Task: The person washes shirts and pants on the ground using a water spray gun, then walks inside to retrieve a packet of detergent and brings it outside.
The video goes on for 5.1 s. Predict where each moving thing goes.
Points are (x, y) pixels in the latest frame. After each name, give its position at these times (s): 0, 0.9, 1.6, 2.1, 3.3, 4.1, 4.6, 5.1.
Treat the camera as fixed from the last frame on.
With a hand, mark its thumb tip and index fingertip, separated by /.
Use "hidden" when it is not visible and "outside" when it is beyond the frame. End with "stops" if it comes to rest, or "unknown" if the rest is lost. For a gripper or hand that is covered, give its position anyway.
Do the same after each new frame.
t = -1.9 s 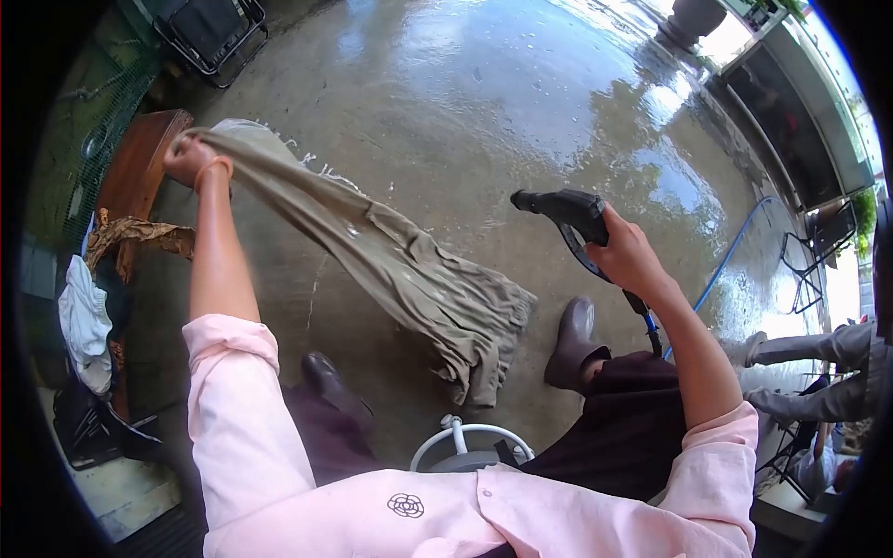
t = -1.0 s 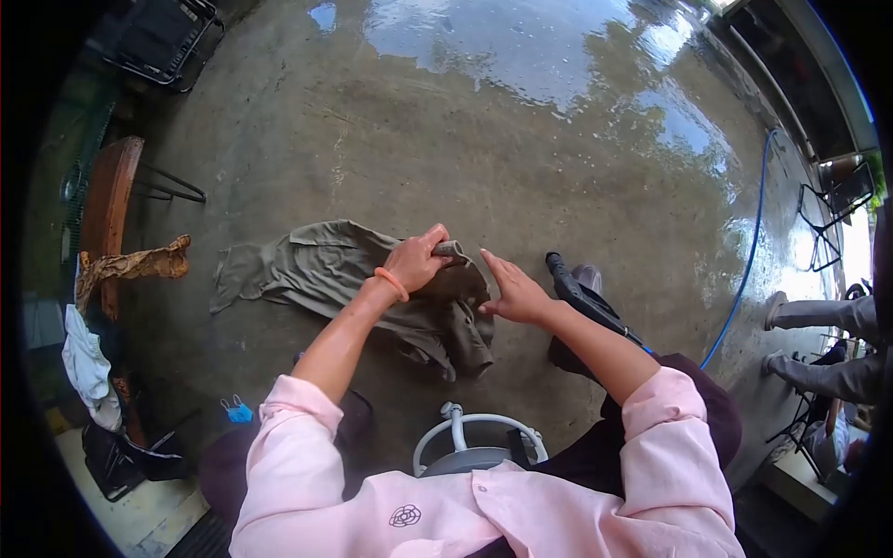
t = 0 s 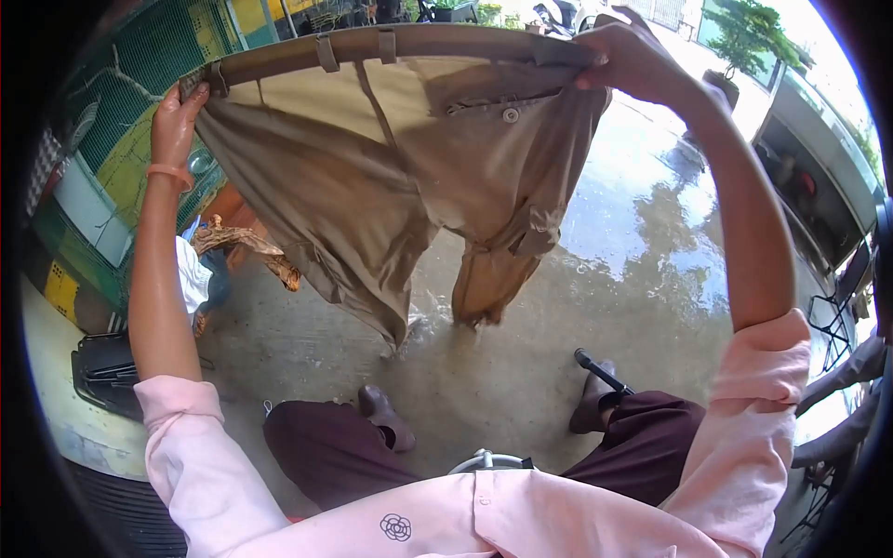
khaki cargo pants: (412, 160) (446, 119) (459, 300) (459, 300) (459, 300) (460, 300) (460, 297) (472, 312)
black water spray gun: (597, 371) (597, 371) (590, 360) (593, 365) (590, 364) (589, 304) (579, 263) (558, 276)
left hand: (205, 84)/(209, 75) (279, 9)/(278, 9) (369, 401)/(380, 378) (384, 345)/(388, 323) (415, 343)/(425, 318) (432, 372)/(444, 354) (517, 383)/(515, 354) (534, 403)/(545, 399)
right hand: (582, 78)/(573, 45) outside (585, 368)/(586, 347) (588, 370)/(601, 365) (597, 371)/(601, 351) (590, 313)/(600, 307) (570, 255)/(583, 256) (542, 256)/(557, 257)

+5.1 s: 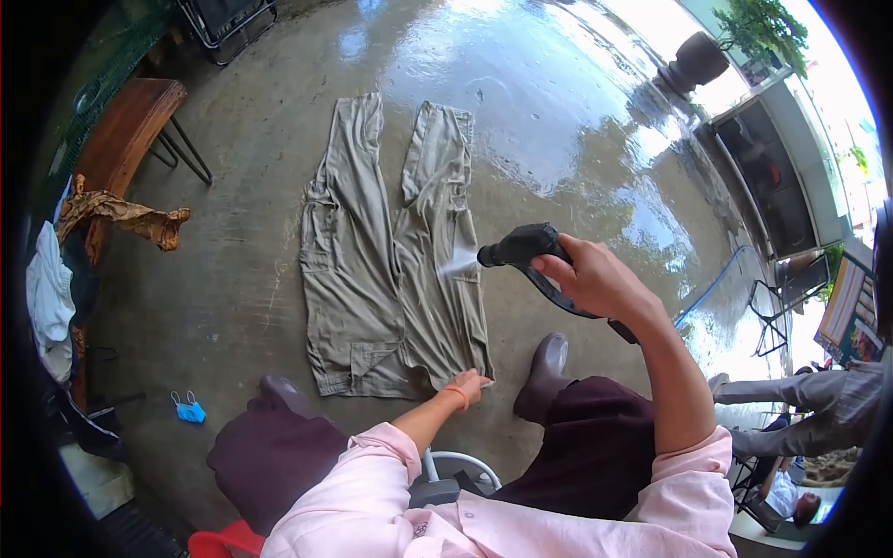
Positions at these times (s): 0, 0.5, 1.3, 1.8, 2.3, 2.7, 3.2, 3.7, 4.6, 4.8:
khaki cargo pants: (395, 265) (398, 272) (397, 283) (391, 287) (383, 289) (384, 288) (386, 278) (391, 297) (388, 274) (394, 282)
black water spray gun: (527, 250) (536, 236) (478, 384) (413, 440) (378, 451) (370, 436) (380, 365) (372, 339) (394, 345) (433, 271)
left hand: (476, 389)/(488, 382) (466, 364)/(458, 344) (422, 388)/(418, 374) (383, 398)/(387, 388) (394, 417)/(390, 401) (397, 410)/(391, 402) (328, 370)/(314, 369) (344, 358)/(335, 352) (357, 392)/(347, 386) (345, 408)/(342, 405)
right hand: (539, 258)/(555, 253) (542, 257)/(557, 251) (505, 426)/(512, 374) (457, 476)/(446, 420) (416, 491)/(412, 434) (409, 479)/(404, 423) (391, 386)/(413, 344) (394, 381)/(411, 333) (409, 371)/(439, 347) (439, 309)/(477, 290)

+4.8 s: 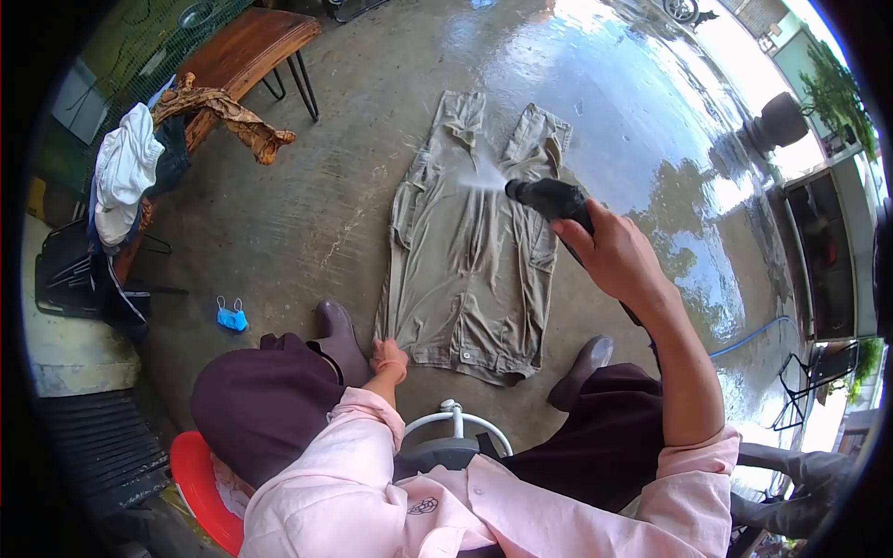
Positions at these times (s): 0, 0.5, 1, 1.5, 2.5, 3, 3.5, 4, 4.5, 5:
khaki cargo pants: (474, 248) (474, 264) (475, 257) (489, 273) stops
black water spray gun: (554, 202) (586, 274) (628, 257) (614, 248) (640, 228) (642, 250) (659, 258) (649, 259) (635, 216) (620, 201)
left hand: (394, 351)/(392, 348) (470, 328)/(472, 316) (501, 362)/(516, 353) (526, 387)/(537, 388) (479, 275)/(477, 269) (548, 307)/(554, 284) (514, 300)/(513, 296) (544, 309)/(551, 311) (536, 301)/(538, 292) (519, 309)/(522, 307)
right hand: (556, 228)/(580, 231) (596, 281)/(614, 291) (637, 265)/(650, 276) (618, 271)/(627, 274) (639, 251)/(649, 253) (648, 268)/(658, 267) (668, 277)/(673, 281) (656, 277)/(663, 278) (635, 235)/(646, 231) (621, 223)/(632, 222)

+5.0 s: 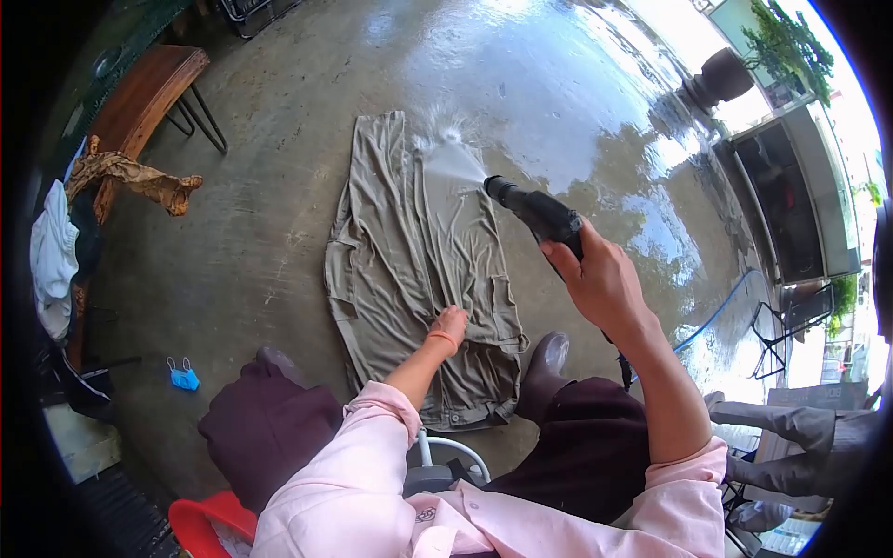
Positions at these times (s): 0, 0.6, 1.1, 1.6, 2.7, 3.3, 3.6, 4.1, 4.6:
khaki cargo pants: (421, 283) (417, 299) (414, 303) (416, 293) (431, 313) (432, 313) stops
black water spray gun: (544, 216) (465, 302) (432, 309) (401, 343) (393, 317) (393, 295) (408, 287) (356, 261) (367, 250)
left hand: (459, 324)/(462, 320) (434, 357)/(423, 333) (437, 350)/(438, 346) (347, 345)/(342, 337) (406, 346)/(404, 356) (369, 297)/(355, 290) (424, 311)/(415, 291) (425, 323)/(416, 304) (419, 349)/(424, 345)
right hand: (546, 248)/(563, 238) (480, 329)/(506, 307) (447, 332)/(472, 300) (414, 368)/(444, 333) (409, 352)/(443, 318) (412, 341)/(435, 296) (424, 319)/(450, 283) (370, 295)/(399, 266) (375, 280)/(409, 265)

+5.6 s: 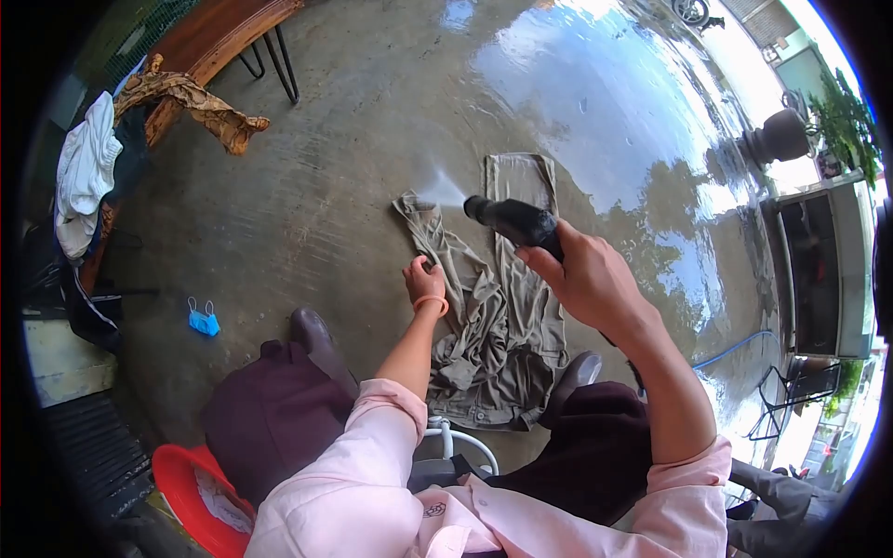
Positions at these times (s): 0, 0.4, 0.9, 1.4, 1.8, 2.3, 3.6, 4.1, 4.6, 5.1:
khaki cargo pants: (491, 310) (495, 307) (492, 302) (455, 279) (447, 291) (340, 131) (80, 144) stops
black water spray gun: (519, 223) (585, 227) (672, 285) (659, 336) (661, 311) (666, 290) (480, 346) (463, 357) (498, 356) (500, 405)
white T-shirt with red and blue print: hidden hidden hidden hidden hidden hidden (226, 509) (197, 512) hidden (73, 228)
left hand: (435, 268)/(423, 259) (500, 344)/(472, 314) (461, 348)/(483, 325) (479, 319)/(438, 294) (457, 334)/(446, 330) (180, 63)/(198, 67) (285, 508)/(282, 514) (160, 537)/(164, 536) unknown
right hand: (525, 252)/(546, 244) (593, 252)/(613, 261) (681, 300)/(686, 309) (672, 358)/(673, 359) (664, 343)/(666, 329) (676, 318)/(676, 311) (525, 361)/(541, 366) (510, 373)/(529, 379) (520, 374)/(524, 351) (451, 400)/(469, 331)

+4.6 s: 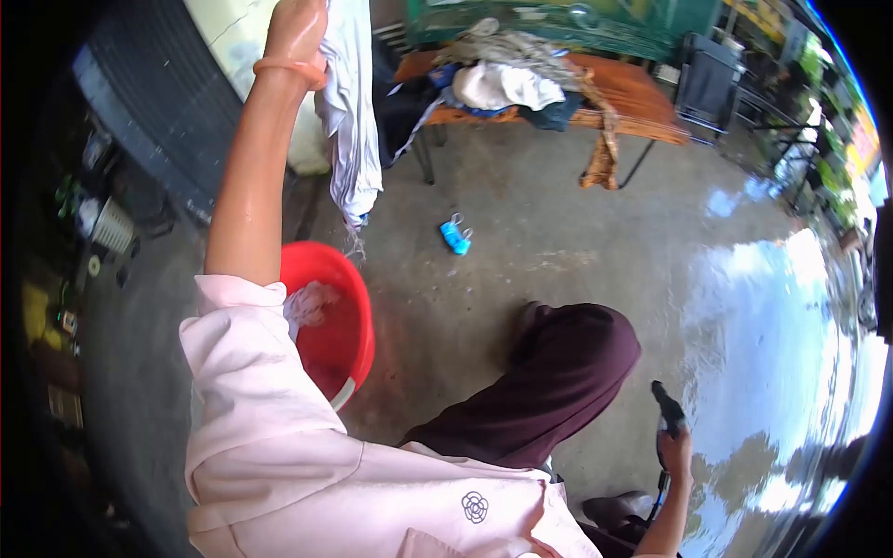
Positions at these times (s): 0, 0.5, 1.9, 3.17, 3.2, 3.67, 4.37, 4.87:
black water spray gun: (670, 410) (610, 451) stops
white T-shirt with red and blue print: (350, 119) (687, 178) (766, 362) (765, 353) (763, 351) (790, 324) (763, 375) (788, 331)
left hand: outside (706, 68)/(701, 72) (697, 239)/(703, 206) (838, 218)/(849, 198) (838, 211)/(847, 190) (696, 121)/(700, 130) (716, 200)/(718, 206) (777, 152)/(776, 151)
right hand: (667, 431)/(672, 424) (689, 384)/(717, 359) (835, 430)/(837, 419) (756, 409)/(758, 401) (753, 413)/(756, 404) unknown

